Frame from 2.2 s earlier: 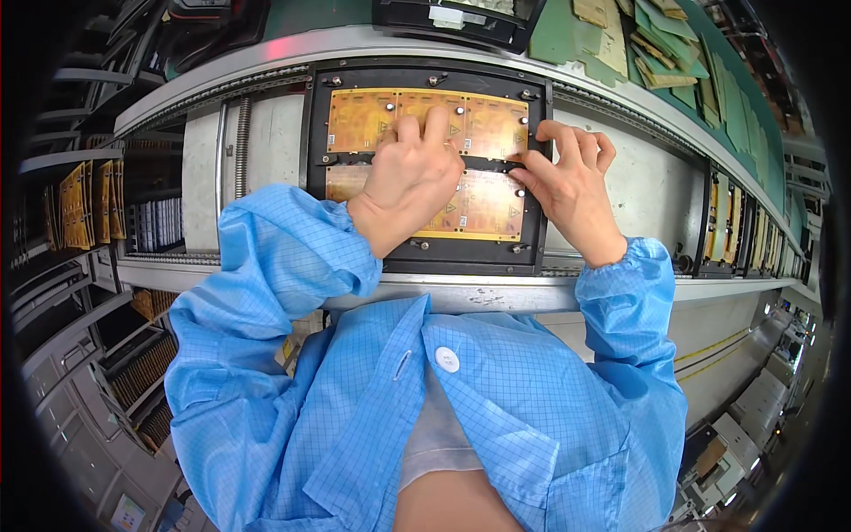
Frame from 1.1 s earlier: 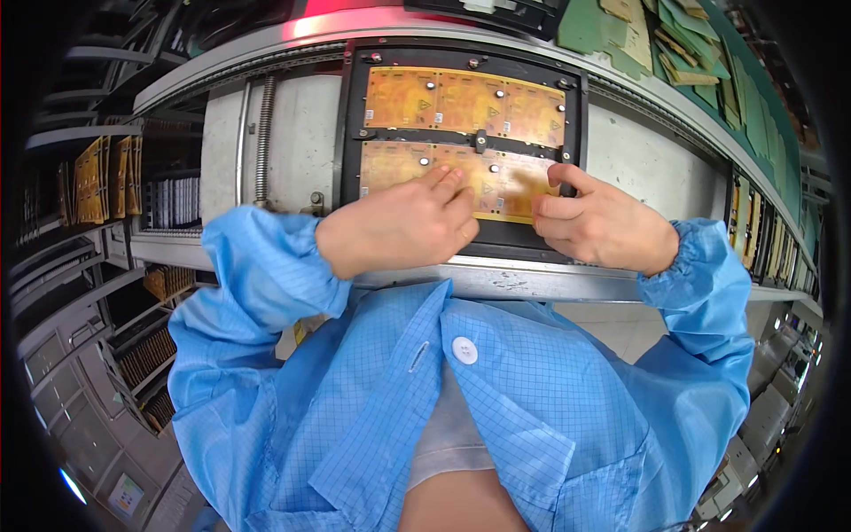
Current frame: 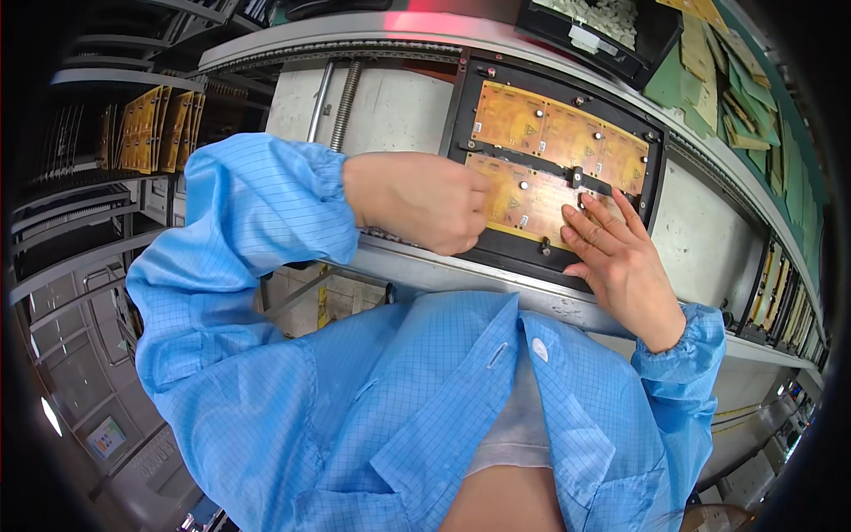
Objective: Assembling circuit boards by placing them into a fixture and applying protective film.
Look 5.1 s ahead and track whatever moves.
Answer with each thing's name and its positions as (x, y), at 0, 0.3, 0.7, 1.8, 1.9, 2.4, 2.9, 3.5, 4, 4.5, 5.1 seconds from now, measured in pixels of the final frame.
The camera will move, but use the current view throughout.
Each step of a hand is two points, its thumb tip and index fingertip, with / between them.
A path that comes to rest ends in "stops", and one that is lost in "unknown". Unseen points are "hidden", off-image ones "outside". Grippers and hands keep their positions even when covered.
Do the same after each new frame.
bunch of small white connectors: hidden hidden hidden hidden hidden hidden hidden outside (557, 145) (485, 133) (485, 133)
left hand: (445, 224)/(447, 214) (481, 161)/(450, 133) (479, 149)/(451, 139) (510, 101)/(492, 68) (536, 143)/(526, 89) (550, 174)/(543, 103) (434, 56)/(445, 33) (430, 47)/(443, 34) (445, 65)/(455, 52) (556, 135)/(561, 115) (522, 99)/(521, 93)
right hand: (576, 274)/(569, 231) (571, 267)/(567, 229) (568, 264)/(567, 233) (583, 240)/(587, 223) (605, 170)/(617, 166) (579, 113)/(605, 120) outside outside (575, 137)/(559, 118) (683, 187)/(676, 173) (674, 157)/(656, 141)

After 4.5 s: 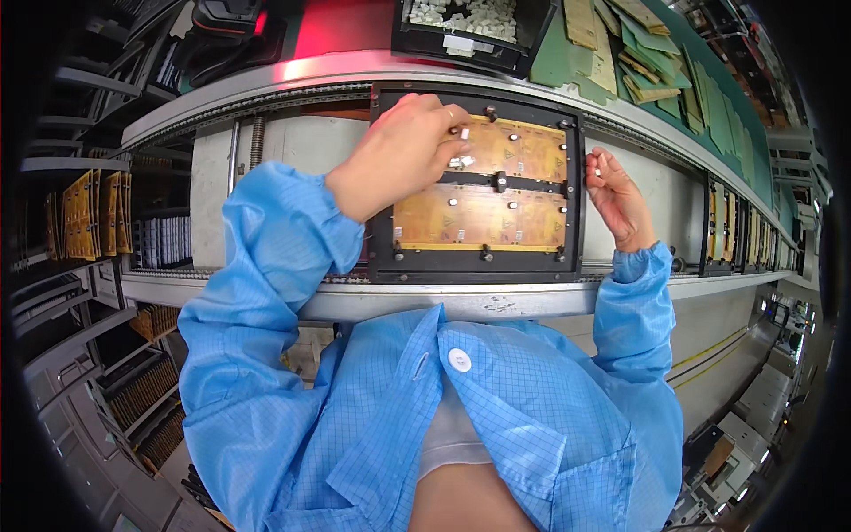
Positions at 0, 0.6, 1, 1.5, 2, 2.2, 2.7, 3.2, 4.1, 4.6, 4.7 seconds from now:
left hand: (458, 147)/(460, 126) (419, 121)/(418, 115) (427, 113)/(428, 107) (428, 110)/(429, 101) (414, 116)/(416, 107) (411, 118)/(416, 110) (411, 118)/(417, 110) (390, 143)/(392, 127) (417, 190)/(423, 177) (421, 205)/(430, 186) (423, 202)/(430, 184)
right hand: (600, 160)/(590, 148) (582, 134)/(562, 124) (525, 120)/(518, 111) (509, 123)/(499, 113) (488, 120)/(484, 100) (486, 120)/(484, 100) (468, 134)/(462, 118) (434, 142)/(431, 129) (525, 171)/(516, 159) (505, 192)/(500, 182) (503, 194)/(500, 184)

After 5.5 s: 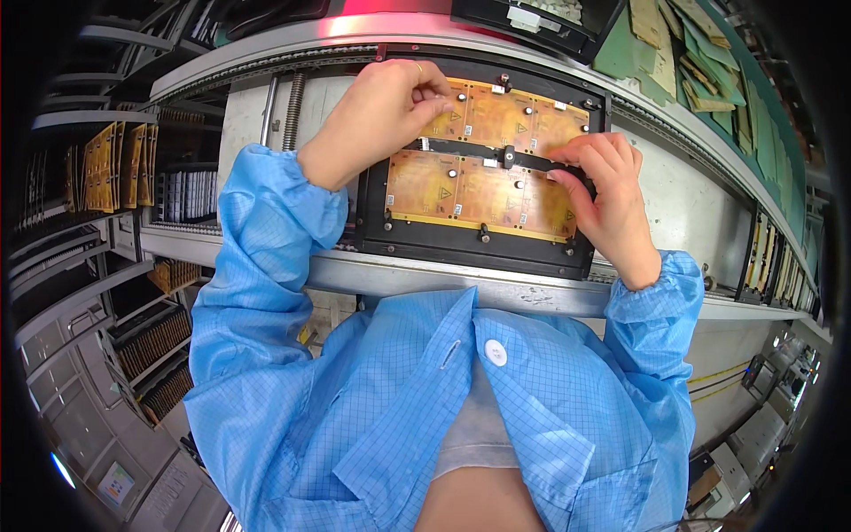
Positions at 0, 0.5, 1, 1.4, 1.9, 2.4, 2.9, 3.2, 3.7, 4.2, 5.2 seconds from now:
left hand: (439, 107)/(441, 91) (417, 85)/(425, 71) (429, 81)/(443, 77) (432, 80)/(443, 77) (435, 84)/(445, 76) (443, 83)/(454, 77) (445, 84)/(456, 79) (444, 86)/(458, 80) (413, 90)/(440, 75) (455, 102)/(477, 88) (390, 87)/(416, 67)
right hand: (561, 176)/(559, 158) (443, 140)/(429, 125) (563, 136)/(548, 122) (558, 156)/(548, 139) (552, 169)/(544, 151) (594, 176)/(589, 159) (591, 178)/(584, 163) (584, 183)/(579, 165) (568, 183)/(564, 167) (537, 198)/(514, 168) (488, 211)/(464, 168)

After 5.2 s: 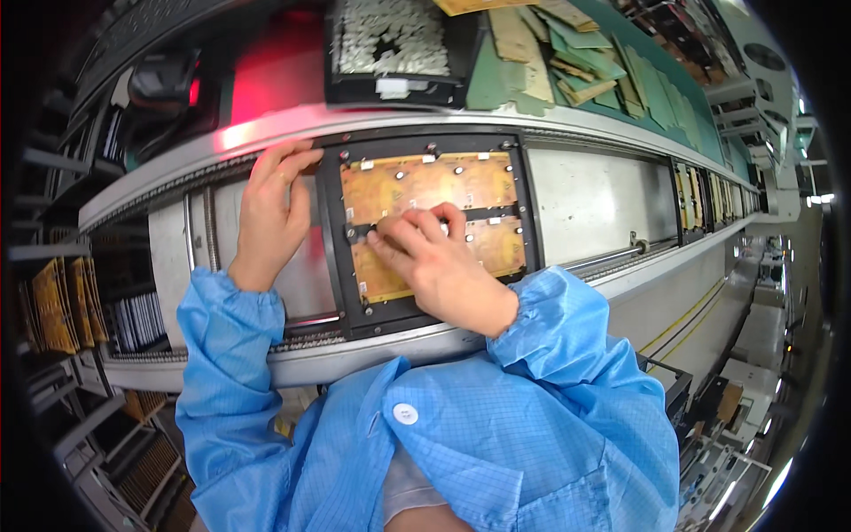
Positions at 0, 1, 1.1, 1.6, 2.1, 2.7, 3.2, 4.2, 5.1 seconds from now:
wide green notched sheet: (512, 73) (495, 48) (505, 41) (473, 58) stops
left hand: (297, 179)/(315, 156) (293, 193)/(307, 185) (294, 196)/(307, 186) (293, 199)/(306, 189) (298, 201)/(310, 195) (295, 205)/(309, 199) (294, 205)/(308, 202) (284, 202)/(298, 200) (314, 231)/(324, 202)
right hand: (409, 267)/(377, 236) (525, 48)/(531, 52) (539, 50)/(545, 54) (569, 56)/(582, 54) (591, 67)/(595, 71) (629, 78)/(622, 74) (581, 66)/(586, 72) (604, 96)/(625, 86) (675, 126)/(662, 116)

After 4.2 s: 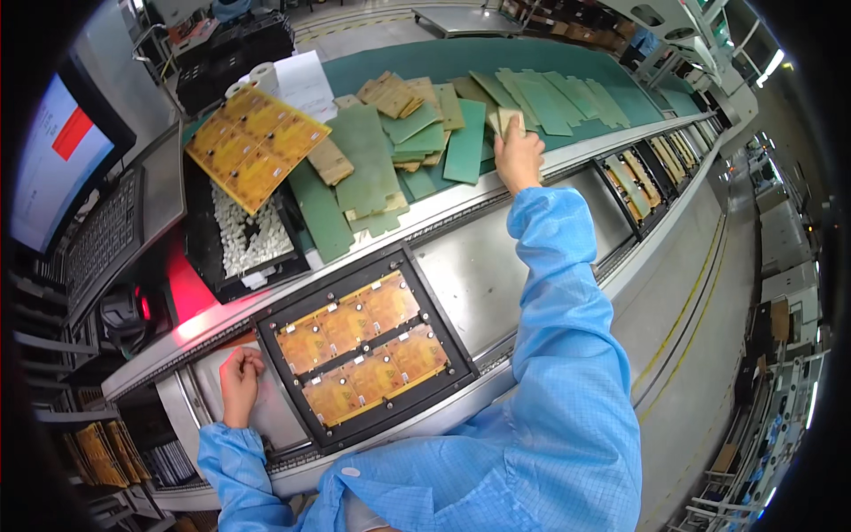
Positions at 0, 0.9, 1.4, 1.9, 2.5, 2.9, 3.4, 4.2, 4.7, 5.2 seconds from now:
green rectangular cover plate: hidden (555, 110) (334, 352) (327, 349) (328, 348) (331, 351) (331, 351) (346, 343) stops
left hand: (249, 360)/(259, 356) (271, 383)/(270, 360) (273, 382)/(279, 352) (251, 380)/(260, 357) (248, 380)/(257, 358) (253, 389)/(261, 365) (305, 427)/(316, 396) (333, 436)/(335, 391) (331, 436)/(339, 393) (281, 420)/(278, 384)
right hand: (494, 140)/(512, 116) (566, 136)/(555, 129) (359, 407)/(361, 364) (340, 395)/(347, 360) (336, 394)/(351, 361) (397, 379)/(402, 360) (404, 384)/(407, 383) (392, 388)/(392, 357) (395, 386)/(392, 355) (349, 359)/(335, 341)

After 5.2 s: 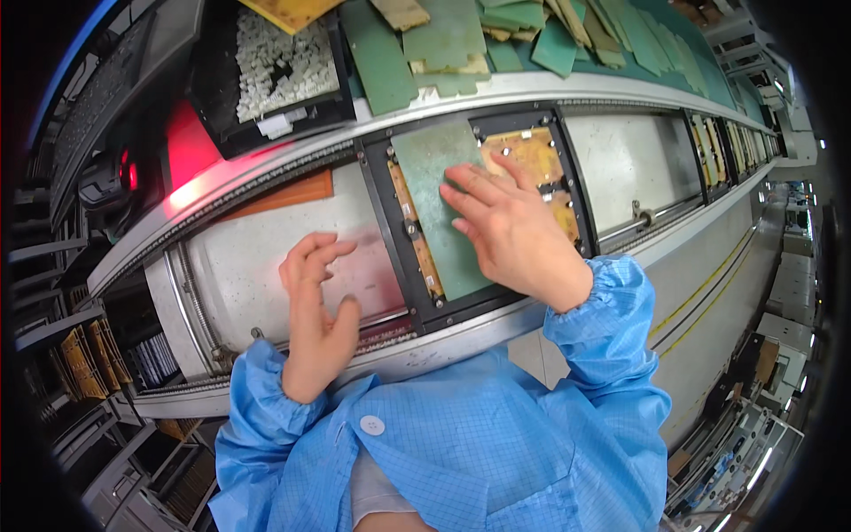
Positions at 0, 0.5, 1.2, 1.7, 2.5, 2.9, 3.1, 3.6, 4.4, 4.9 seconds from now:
black fixture with two yellow circuit board strips: (481, 210) (481, 210) (481, 210) (481, 210) (521, 187) (595, 166) (636, 167) hidden hidden hidden
narrow tan strip: hidden hidden (579, 95) (540, 171) (645, 165) (645, 165) (645, 165) hidden hidden hidden
left hand: (344, 305)/(353, 249) (254, 313)/(242, 279) (238, 313)/(232, 285) (238, 312)/(230, 283) (238, 309)/(229, 280) (235, 310)/(228, 282) (242, 317)/(231, 289) outside outside outside
right hand: (467, 221)/(451, 193) outside (589, 160)/(601, 127) (540, 228)/(550, 199) (611, 198)/(614, 188) (651, 179)/(653, 173) (664, 175)/(663, 170) (334, 139)/(296, 121) (244, 434)/(235, 429) outside/(251, 522)

